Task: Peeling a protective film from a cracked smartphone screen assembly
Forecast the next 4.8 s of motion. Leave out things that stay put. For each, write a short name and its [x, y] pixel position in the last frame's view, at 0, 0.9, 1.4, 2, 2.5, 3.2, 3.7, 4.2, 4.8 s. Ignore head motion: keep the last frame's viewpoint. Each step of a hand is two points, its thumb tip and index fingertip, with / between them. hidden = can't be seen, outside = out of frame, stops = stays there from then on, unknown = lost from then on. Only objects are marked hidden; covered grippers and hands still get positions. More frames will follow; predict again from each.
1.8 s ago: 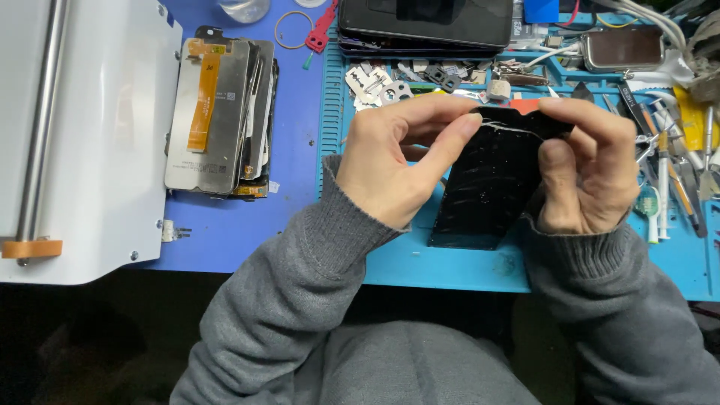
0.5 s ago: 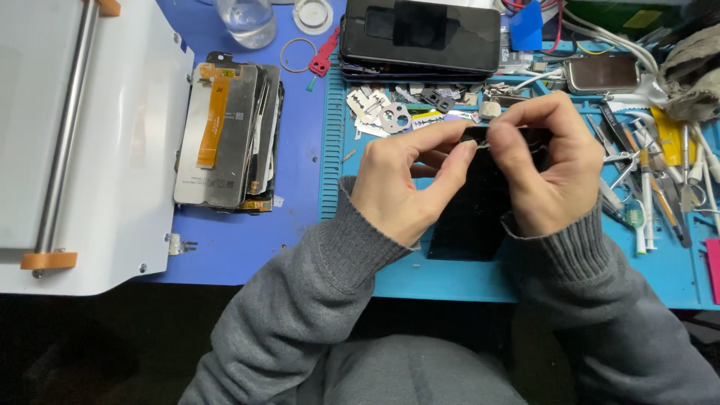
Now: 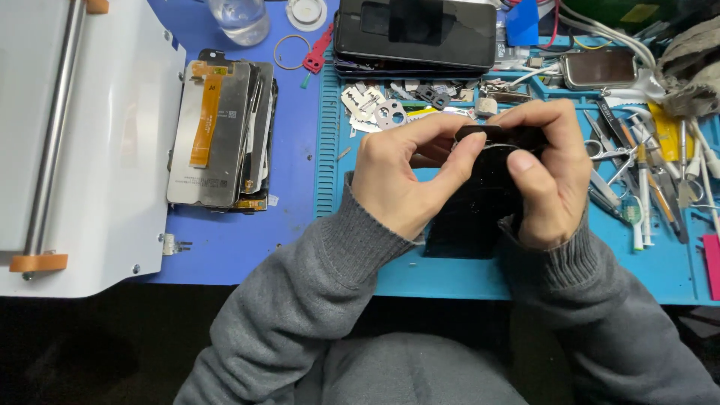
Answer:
left hand: [477, 142]/[483, 131] [463, 152]/[478, 123] [473, 158]/[487, 132] [465, 146]/[474, 130] [458, 132]/[468, 142] [467, 135]/[477, 139] [466, 118]/[480, 129] [462, 124]/[479, 136] [488, 157]/[494, 133]
right hand: [520, 157]/[506, 124] [489, 135]/[510, 124] [497, 129]/[514, 133] [495, 151]/[514, 127] [482, 150]/[513, 123] [482, 148]/[513, 125] [474, 149]/[515, 130] [478, 142]/[513, 126] [471, 146]/[516, 128]

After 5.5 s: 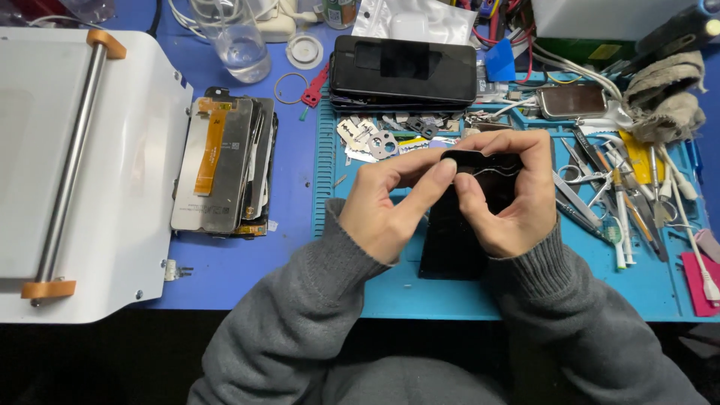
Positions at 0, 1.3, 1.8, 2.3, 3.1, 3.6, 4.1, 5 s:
left hand: [452, 165]/[466, 154] [448, 163]/[458, 166] [443, 190]/[457, 157] [447, 184]/[472, 150] [468, 196]/[452, 178] [466, 199]/[452, 173] [465, 199]/[444, 190] [467, 195]/[447, 188]
right hand: [457, 175]/[489, 155] [462, 178]/[487, 153] [461, 178]/[489, 161] [484, 188]/[487, 156] [467, 168]/[493, 175] [464, 161]/[486, 174] [464, 165]/[488, 169] [490, 179]/[484, 160]

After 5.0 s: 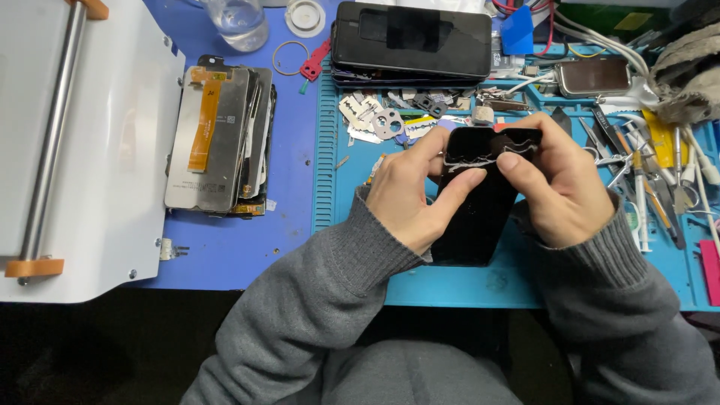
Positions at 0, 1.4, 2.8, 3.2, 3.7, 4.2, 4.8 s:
left hand: [481, 173]/[458, 165] [483, 174]/[466, 165] [482, 168]/[475, 151] [483, 169]/[471, 156] [482, 171]/[464, 167] stops
right hand: [505, 157]/[499, 137] [493, 137]/[496, 135] [516, 157]/[511, 134] [508, 146]/[516, 139] [507, 137]/[509, 137] [521, 119]/[521, 143] [518, 124]/[521, 147]

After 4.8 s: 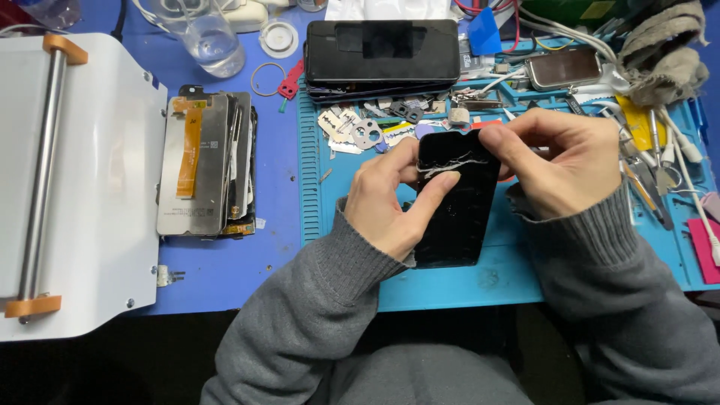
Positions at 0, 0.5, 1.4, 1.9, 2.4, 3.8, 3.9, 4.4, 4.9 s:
right hand: [485, 126]/[491, 148] [517, 137]/[506, 155] [498, 148]/[501, 140] [497, 131]/[489, 146] [506, 132]/[501, 159] [501, 141]/[501, 140] [502, 144]/[502, 142] [507, 137]/[506, 143] [513, 147]/[512, 150]

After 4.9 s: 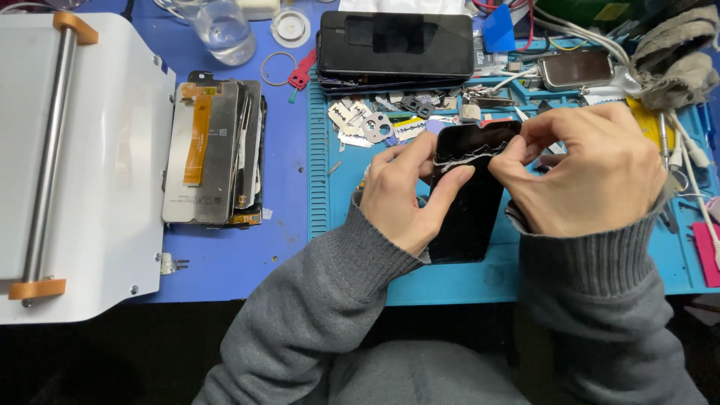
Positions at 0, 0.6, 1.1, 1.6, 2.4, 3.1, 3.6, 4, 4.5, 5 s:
left hand: [465, 171]/[440, 170] [466, 173]/[448, 166] [468, 173]/[455, 161] [469, 172]/[452, 167] [468, 175]/[448, 168] [475, 174]/[444, 176] [470, 175]/[450, 172] [473, 173]/[453, 172] [476, 174]/[461, 167] [476, 172]/[459, 165]
right hand: [529, 143]/[528, 146] [567, 148]/[534, 133] [525, 136]/[522, 139] [538, 141]/[528, 140] [530, 141]/[528, 148] [539, 154]/[545, 165] [572, 164]/[562, 183] [515, 195]/[553, 223] [582, 223]/[528, 187] [545, 210]/[532, 195]

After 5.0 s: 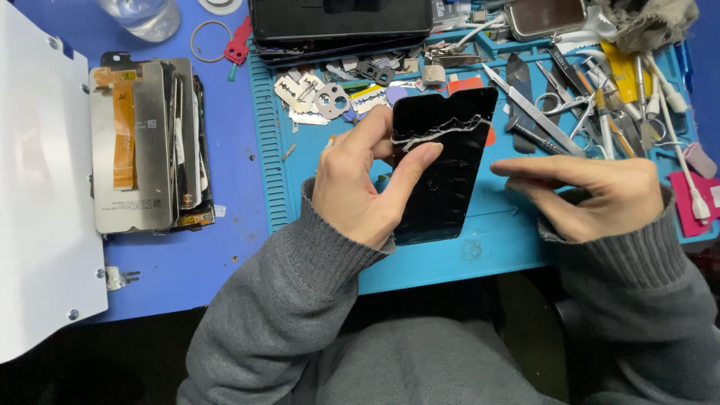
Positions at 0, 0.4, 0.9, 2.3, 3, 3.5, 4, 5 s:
left hand: [434, 147]/[416, 140] [433, 149]/[417, 140] [432, 151]/[419, 134] [430, 150]/[415, 136] [429, 148]/[416, 136] [434, 152]/[407, 157] [429, 153]/[425, 137] [429, 151]/[422, 136]
right hand: [516, 179]/[501, 163] [527, 161]/[512, 155] [480, 97]/[483, 129] [474, 109]/[475, 132] [480, 112]/[480, 120] [508, 129]/[496, 135] [496, 145]/[491, 132] [480, 128]/[488, 132]

